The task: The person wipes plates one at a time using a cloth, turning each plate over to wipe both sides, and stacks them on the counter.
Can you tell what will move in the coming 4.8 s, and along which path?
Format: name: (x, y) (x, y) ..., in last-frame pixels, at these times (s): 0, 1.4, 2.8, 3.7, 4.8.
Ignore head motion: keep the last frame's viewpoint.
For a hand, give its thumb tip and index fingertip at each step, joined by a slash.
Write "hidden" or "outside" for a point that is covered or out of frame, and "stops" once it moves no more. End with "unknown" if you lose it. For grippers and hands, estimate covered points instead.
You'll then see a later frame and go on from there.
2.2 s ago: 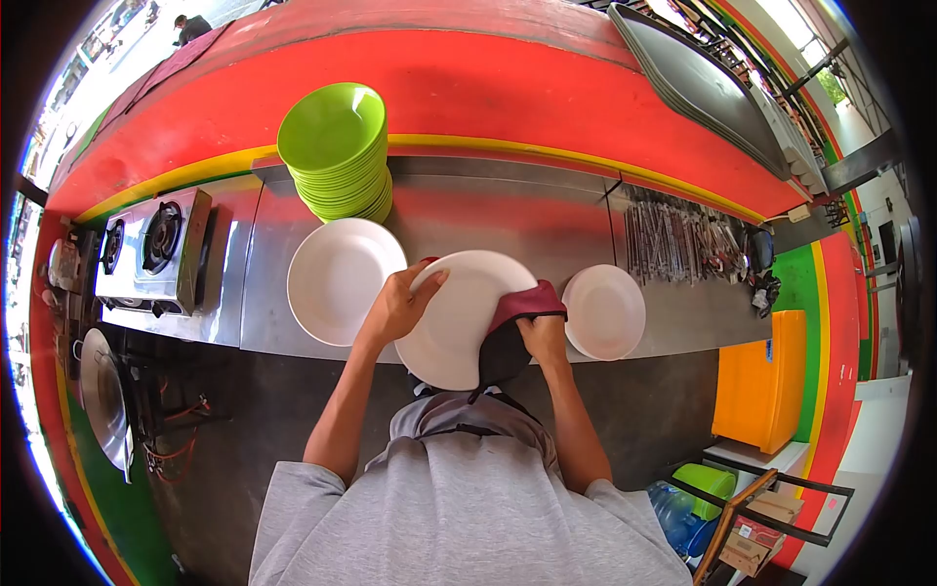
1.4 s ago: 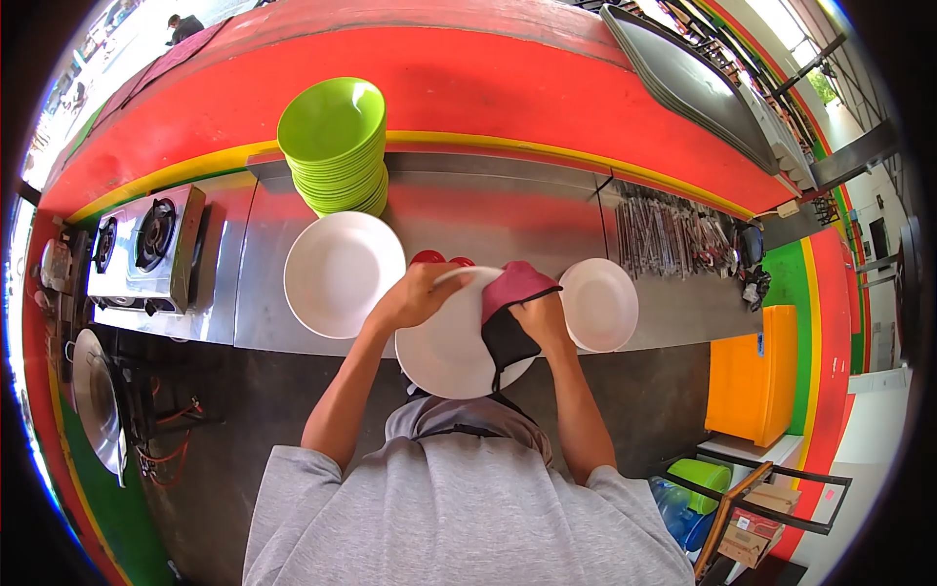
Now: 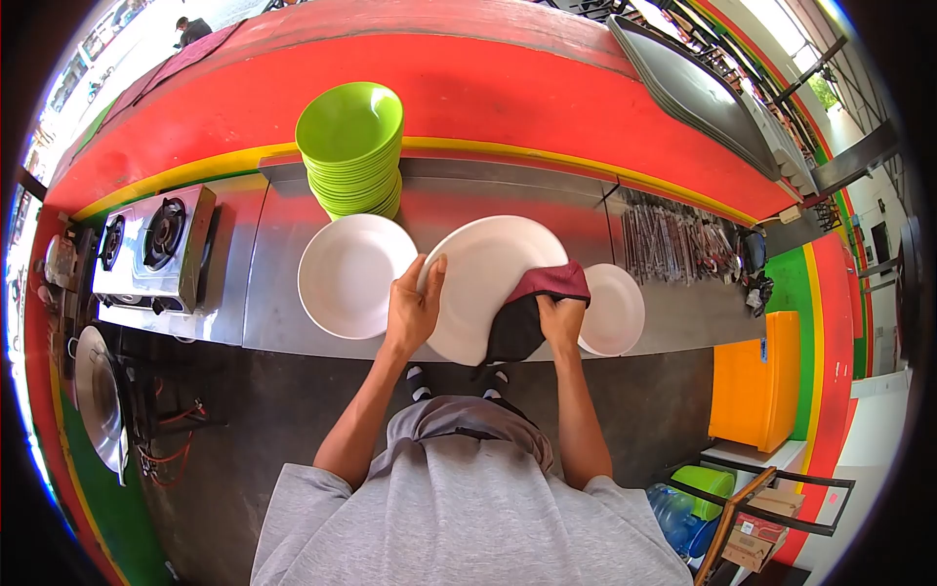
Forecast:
white plate: (492, 290) (465, 308) (486, 323) (492, 343) (518, 329)
maroon and black cloth: (539, 303) (511, 316) (576, 319) (558, 307) (532, 313)
left hand: (440, 262)/(440, 269) (425, 303)/(430, 305) (431, 286)/(442, 293) (486, 333)/(493, 322) (480, 285)/(491, 312)
right hand: (536, 283)/(544, 274) (513, 297)/(518, 287) (592, 315)/(558, 288) (567, 301)/(556, 300) (495, 323)/(509, 300)

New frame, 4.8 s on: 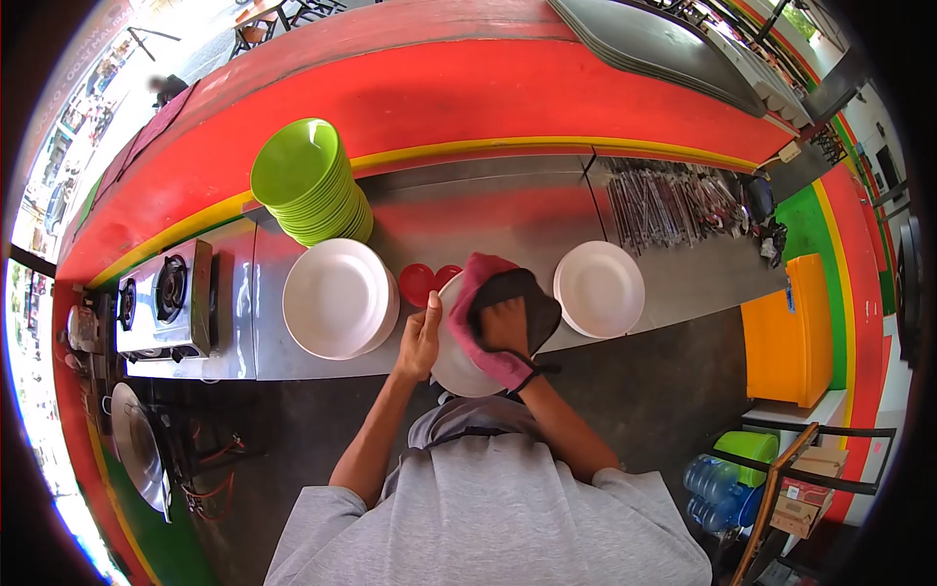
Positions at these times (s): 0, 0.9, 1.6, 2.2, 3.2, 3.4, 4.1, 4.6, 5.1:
white plate: (480, 331) (507, 295) (552, 304) (547, 316) (560, 324) (571, 333) (584, 345) (599, 335) (606, 339)
maroon and black cloth: (498, 312) (541, 325) (569, 302) (637, 294) (612, 318) (630, 307) (651, 326) (651, 349) (641, 341)
left hand: (430, 295)/(452, 317) (442, 310)/(467, 293) (497, 318)/(525, 336) (486, 329)/(498, 312) (514, 336)/(529, 332) (558, 367)/(543, 354) (537, 338)/(549, 321) (547, 333)/(558, 320) (575, 340)/(577, 328)
right hand: (460, 328)/(472, 302) (513, 341)/(527, 317) (551, 329)/(558, 316) (639, 287)/(633, 270) (606, 300)/(602, 283) (612, 302)/(606, 284) (622, 332)/(623, 311) (633, 343)/(643, 322) (647, 328)/(643, 341)

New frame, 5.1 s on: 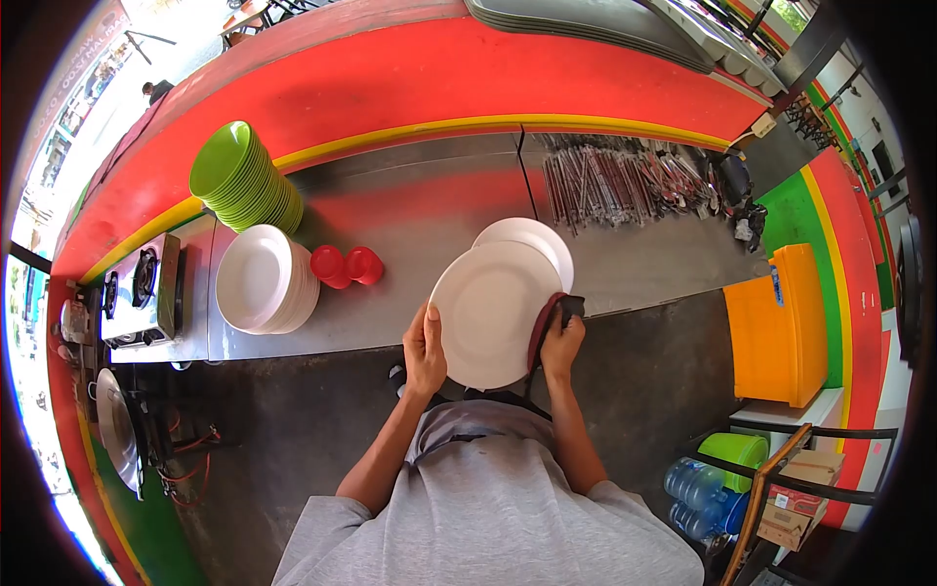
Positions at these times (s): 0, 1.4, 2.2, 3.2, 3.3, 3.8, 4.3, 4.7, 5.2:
white plate: (495, 315) (513, 289) (526, 275) (520, 267) stops
maroon and black cloth: (550, 321) (592, 310) (590, 302) (620, 289) (617, 285) (522, 273) (342, 276) (291, 288) (252, 300)
left hand: (432, 308)/(448, 299) (456, 266)/(471, 264) (478, 252)/(477, 241) (460, 247)/(461, 239) (456, 244)/(461, 238) (392, 261)/(410, 250) (236, 298)/(250, 279) (185, 306)/(193, 296) (210, 293)/(213, 285)
right hand: (557, 305)/(554, 321) (601, 288)/(583, 274) (605, 279)/(585, 264) (606, 288)/(628, 275) (604, 285)/(625, 274) (518, 275)/(527, 255) (330, 275)/(329, 250) (273, 284)/(269, 262) (236, 292)/(233, 276)

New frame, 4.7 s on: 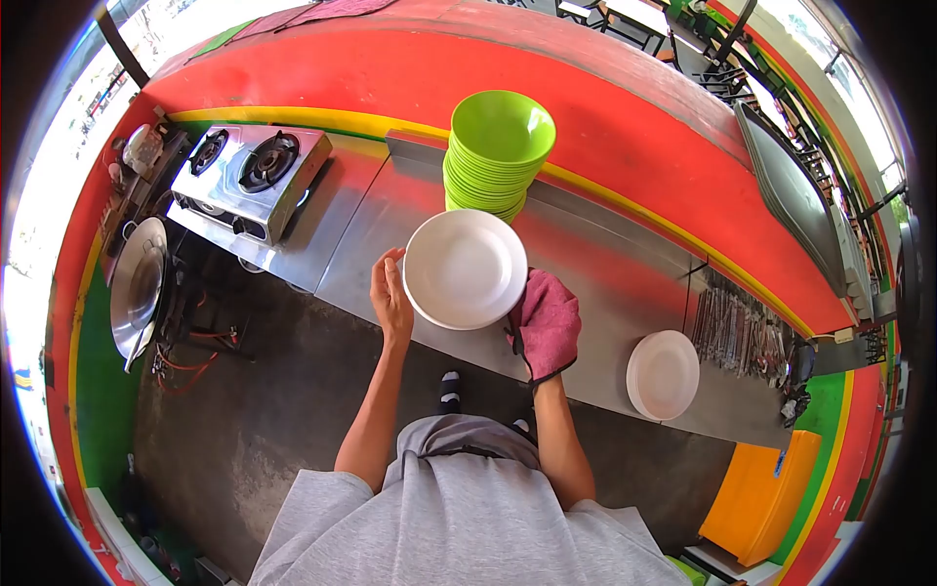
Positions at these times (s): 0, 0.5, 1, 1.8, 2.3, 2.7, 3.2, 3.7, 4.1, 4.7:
white plate: (464, 268) (463, 268) (463, 268) (474, 275) (503, 301) (500, 311) stops
maroon and black cloth: (546, 322) (522, 322) (523, 319) (537, 332) (490, 325) (502, 317) (524, 333) (496, 333) (500, 318) (520, 333)
left hand: (391, 261)/(395, 250) (415, 257)/(407, 243) (412, 256)/(407, 244) (415, 262)/(432, 258) (442, 274)/(464, 278) (446, 284)/(466, 292) stops
right hand: (522, 304)/(531, 282) (493, 296)/(507, 282) (493, 294)/(507, 273) (512, 310)/(530, 275) (451, 346)/(453, 320) (460, 329)/(470, 305) (480, 346)/(500, 319) (451, 358)/(457, 331) (459, 327)/(472, 297) (485, 332)/(515, 305)

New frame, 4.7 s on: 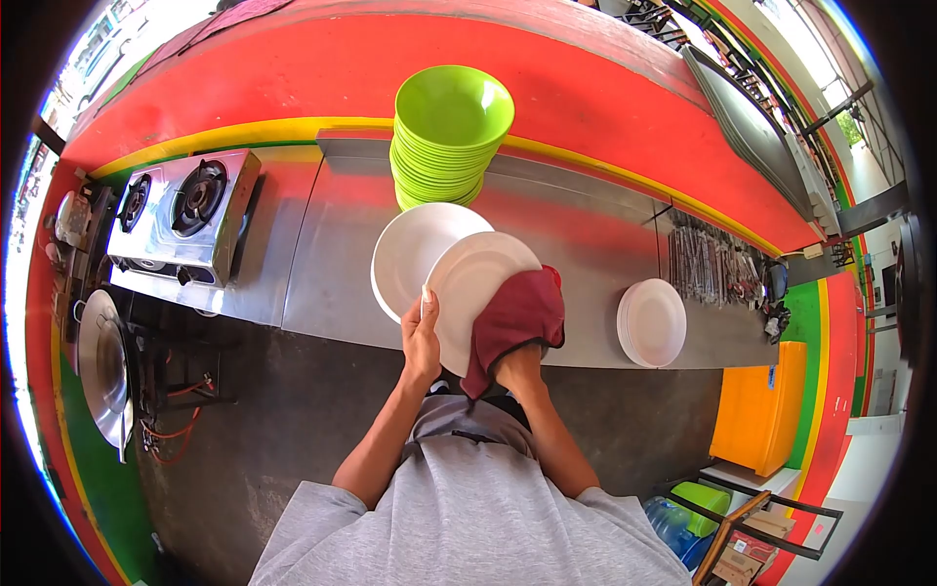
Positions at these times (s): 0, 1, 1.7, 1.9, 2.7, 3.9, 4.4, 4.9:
white plate: (486, 303) (493, 309) (494, 316) (491, 316) (502, 320) (481, 337) (490, 313) (482, 355)
maroon and black cloth: (515, 322) (493, 316) (506, 319) (520, 317) (491, 325) (524, 336) (521, 342) (541, 341)
left hand: (428, 293)/(446, 290) (435, 289)/(452, 289) (438, 294)/(451, 311) (434, 298)/(451, 311) (441, 293)/(466, 295) (448, 300)/(452, 297) (434, 297)/(444, 304) (470, 312)/(467, 319)
right hand: (480, 331)/(503, 294) (454, 338)/(456, 310) (463, 332)/(472, 300) (486, 318)/(497, 291) (450, 355)/(457, 316) (522, 317)/(524, 308) (530, 325)/(528, 318) (534, 318)/(542, 309)

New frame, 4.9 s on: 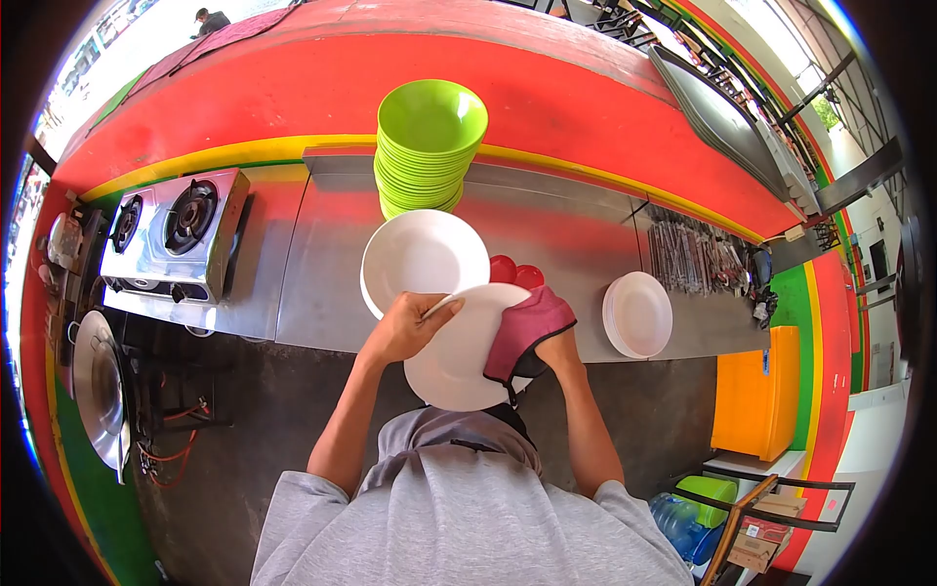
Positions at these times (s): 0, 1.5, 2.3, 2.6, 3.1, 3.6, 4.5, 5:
white plate: (471, 346) (482, 356) (481, 327) (483, 304) (485, 292) (475, 341) (496, 306) (494, 283)
maroon and black cloth: (527, 331) (537, 336) (534, 323) (522, 329) (502, 343) (523, 341) (528, 332) (509, 340)
left hand: (457, 302)/(455, 312) (474, 308)/(462, 290) (439, 284)/(441, 299) (414, 291)/(428, 298) (421, 298)/(430, 302) (453, 295)/(439, 301) (434, 277)/(436, 300) (430, 312)/(442, 324)
right hand: (519, 309)/(526, 301) (527, 326)/(525, 302) (531, 306)/(538, 284) (529, 312)/(539, 299) (511, 326)/(517, 319) (519, 322)/(525, 306) (530, 314)/(541, 297) (516, 333)/(522, 321)

